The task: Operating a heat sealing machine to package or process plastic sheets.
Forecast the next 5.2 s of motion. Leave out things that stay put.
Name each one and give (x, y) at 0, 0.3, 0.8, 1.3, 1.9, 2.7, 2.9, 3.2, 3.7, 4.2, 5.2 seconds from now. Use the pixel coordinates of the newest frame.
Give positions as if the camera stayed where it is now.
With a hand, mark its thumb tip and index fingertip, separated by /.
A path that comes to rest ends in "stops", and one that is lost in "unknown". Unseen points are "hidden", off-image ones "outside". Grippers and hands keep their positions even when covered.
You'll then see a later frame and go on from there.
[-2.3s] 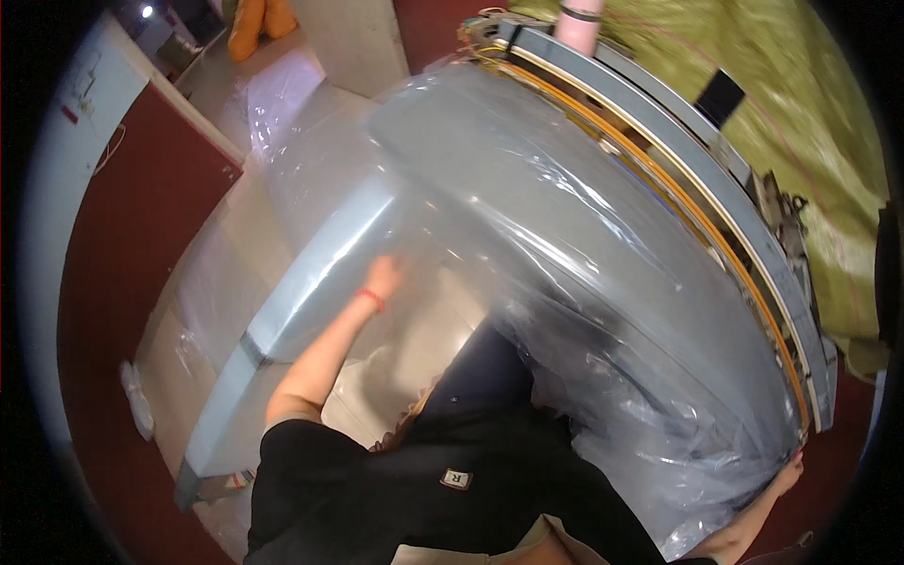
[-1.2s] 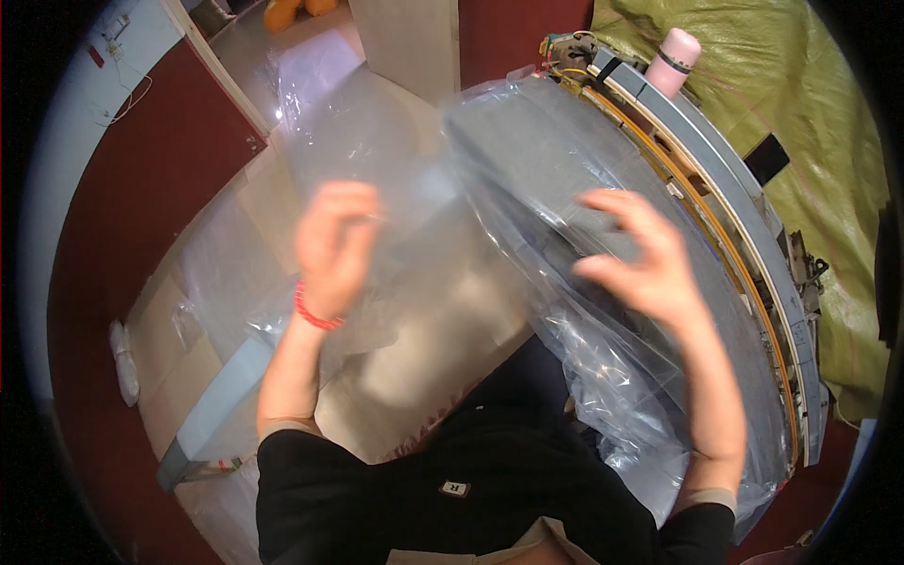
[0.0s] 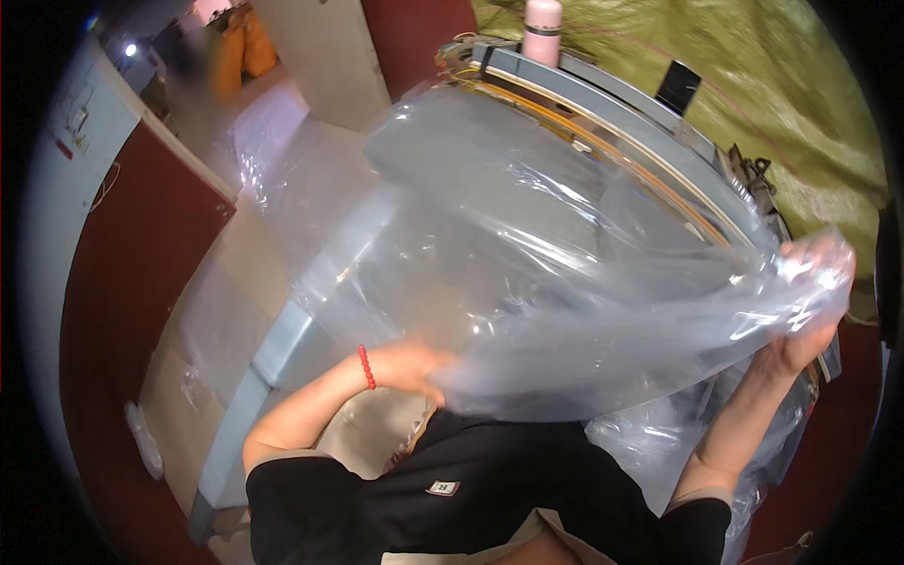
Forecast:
large clear plastic sheet: (523, 318) (467, 177) (520, 259) (689, 335) (689, 350) (703, 392) (697, 396) (648, 368) (581, 320) (587, 327) (636, 335)
left hand: (436, 395)/(455, 360) (176, 146)/(176, 138) (313, 390)/(326, 356) (726, 320)/(742, 296) (747, 333)/(750, 326) (676, 303)/(673, 301) (644, 285)/(645, 283) (443, 204)/(448, 188) (412, 175)/(406, 157) (553, 213)/(566, 175) (522, 118)/(521, 124)
right hand: (828, 272)/(826, 239) (716, 150)/(722, 129) (715, 319)/(715, 315) (705, 397)/(708, 395) (766, 356)/(782, 353) (792, 406)/(792, 413) (791, 407)/(792, 414) (796, 405)/(796, 407) (798, 406)/(797, 411) (798, 408)/(798, 413) (806, 377)/(804, 379)

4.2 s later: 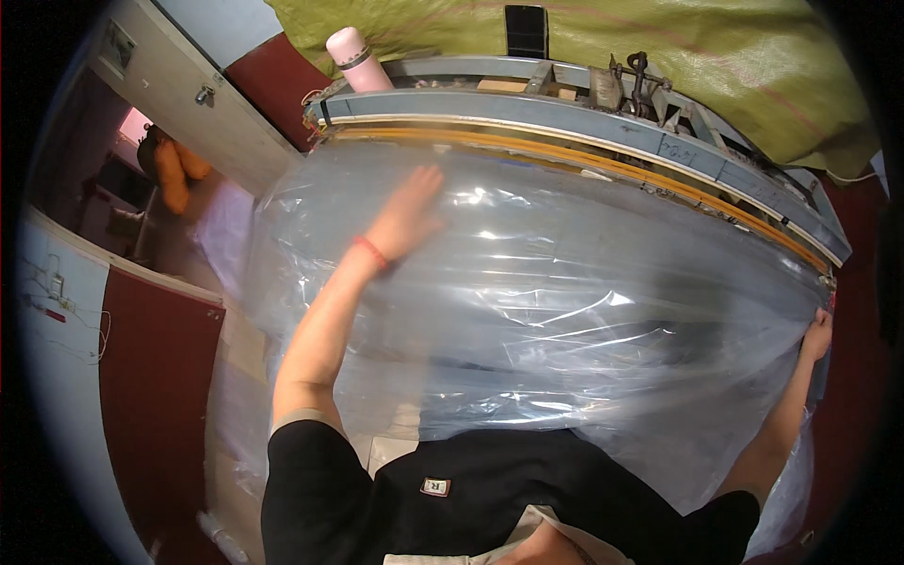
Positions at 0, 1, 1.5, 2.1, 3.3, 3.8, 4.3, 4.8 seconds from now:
large clear plastic sheet: (530, 318) (576, 308) (577, 283) (548, 295) (541, 335) (569, 308) (576, 304) (583, 313)
left hand: (438, 227)/(437, 184) (388, 145)/(390, 151) (381, 134)/(382, 140) (377, 160)/(374, 155) (392, 195)/(382, 192) (369, 146)/(371, 152) (359, 135)/(361, 139) (344, 231)/(342, 228)
right hand: (822, 309)/(823, 313) (816, 274)/(815, 277) (806, 254)/(806, 261) (778, 202)/(788, 196) (806, 319)/(804, 323) (797, 255)/(795, 258) (805, 258)/(807, 260) (831, 343)/(843, 347)

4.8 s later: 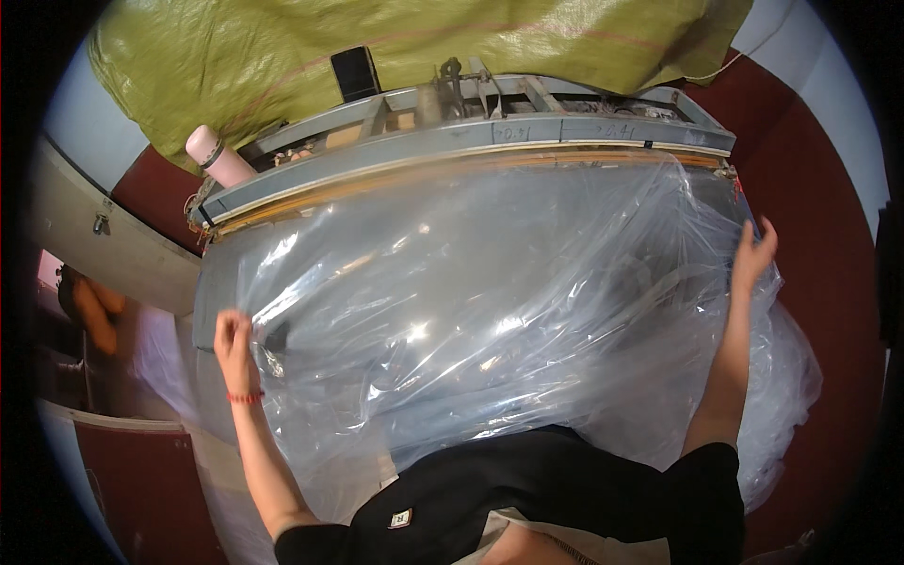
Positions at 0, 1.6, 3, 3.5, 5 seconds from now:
large clear plastic sheet: (487, 311) (498, 296) (499, 398) (467, 333) (568, 351)
left hand: (246, 323)/(244, 320) (441, 117)/(422, 123) (242, 440)/(240, 433) (229, 278)/(219, 271) (476, 440)/(518, 425)
right hand: (750, 222)/(766, 219) (540, 119)/(550, 117) (808, 345)/(812, 347) (748, 213)/(749, 221) (742, 215)/(738, 223)

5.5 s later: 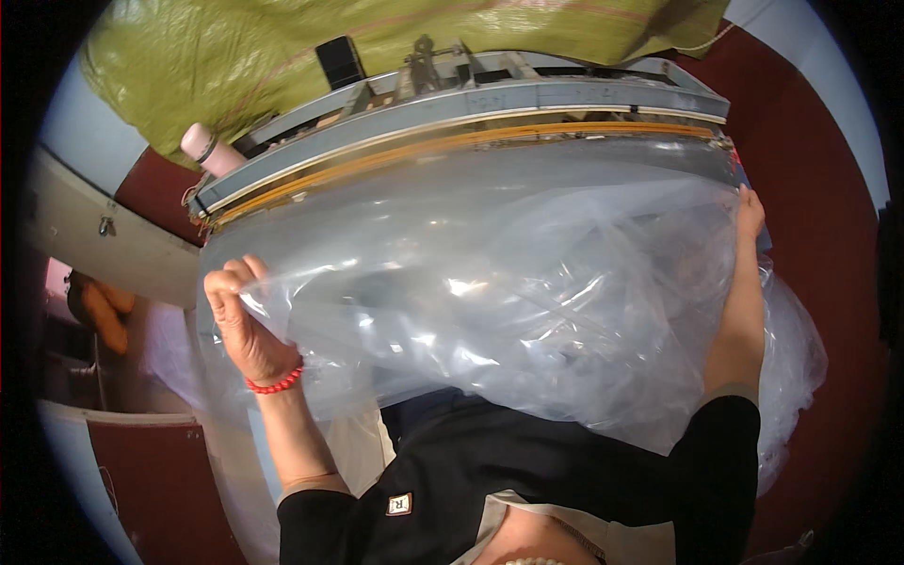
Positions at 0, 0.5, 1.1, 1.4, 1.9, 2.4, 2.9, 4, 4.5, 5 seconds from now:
large clear plastic sheet: (508, 304) (474, 290) (435, 317) (472, 305) (461, 319) (459, 320) (457, 324) (480, 289) (478, 263) (467, 275)
left hand: (240, 303)/(257, 272) (244, 326)/(252, 311) (147, 319)/(151, 330) (239, 283)/(233, 251) (287, 285)/(283, 268) (286, 296)/(283, 286) (287, 290)/(281, 286) (244, 220)/(247, 227) (242, 208)/(246, 217) (237, 219)/(238, 221)
right hand: (745, 187)/(746, 193) (746, 186)/(746, 191) (745, 184)/(744, 189) (752, 190)/(751, 195) (749, 187)/(748, 193) (754, 189)/(752, 192) (754, 189)/(755, 192) (718, 144)/(719, 153) (693, 129)/(698, 135) (703, 115)/(709, 114)

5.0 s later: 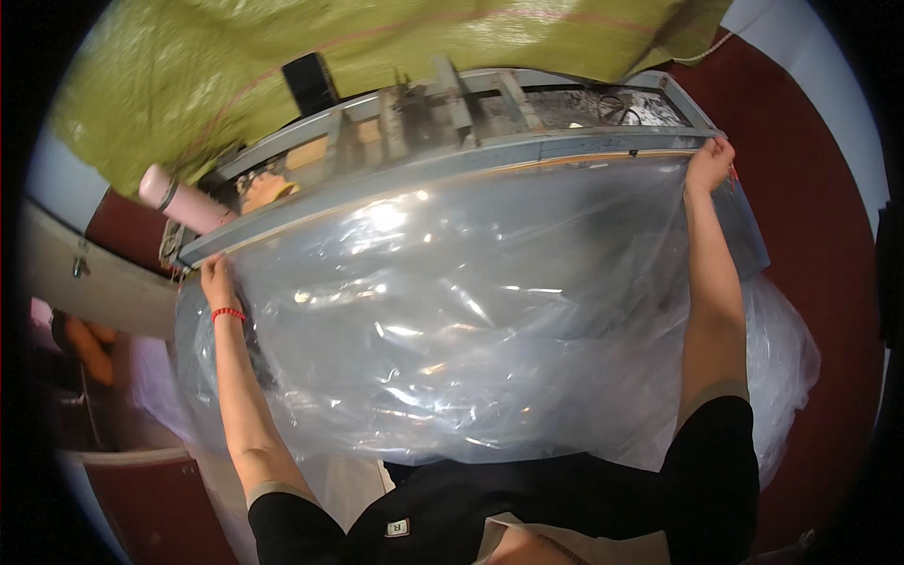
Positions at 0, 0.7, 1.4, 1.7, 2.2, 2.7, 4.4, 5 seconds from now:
large clear plastic sheet: (473, 325) (425, 384) (484, 404) (518, 365) (526, 348) (532, 414) (465, 350) (461, 364)
left hand: (216, 257)/(217, 258) (244, 405)/(239, 401) (138, 356)/(133, 352) (203, 295)/(187, 289) (447, 459)/(456, 441) (187, 490)/(199, 512) (289, 393)/(280, 355) (258, 300)/(255, 298)
right hand: (712, 140)/(717, 139) (395, 274)/(405, 264) (782, 237)/(781, 243) (759, 229)/(762, 235) (755, 223)/(761, 231) unknown

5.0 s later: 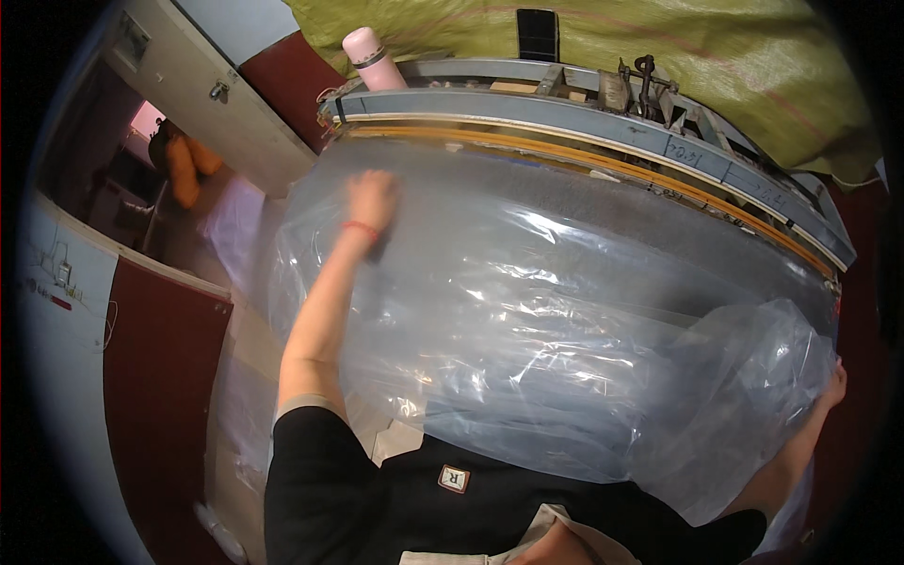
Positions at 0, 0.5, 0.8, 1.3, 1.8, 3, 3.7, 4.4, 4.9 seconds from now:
large clear plastic sheet: (551, 339) (591, 339) (605, 322) (607, 300) (570, 300) (576, 381) (607, 367) (608, 342) (585, 336)
left hand: (396, 192)/(393, 189) (347, 155)/(347, 160) (343, 149)/(341, 156) (349, 135)/(348, 142) (355, 142)/(355, 140) (351, 299)/(351, 298) (338, 185)/(324, 170) (348, 285)/(334, 271) (409, 279)/(412, 272)
right hand: (838, 361)/(836, 360) (854, 330)/(850, 336) (825, 287)/(824, 293) (827, 276)/(828, 282) (829, 198)/(834, 195) (831, 442)/(836, 450) (828, 354)/(828, 364) (829, 351)/(829, 360) (829, 350)/(830, 357)

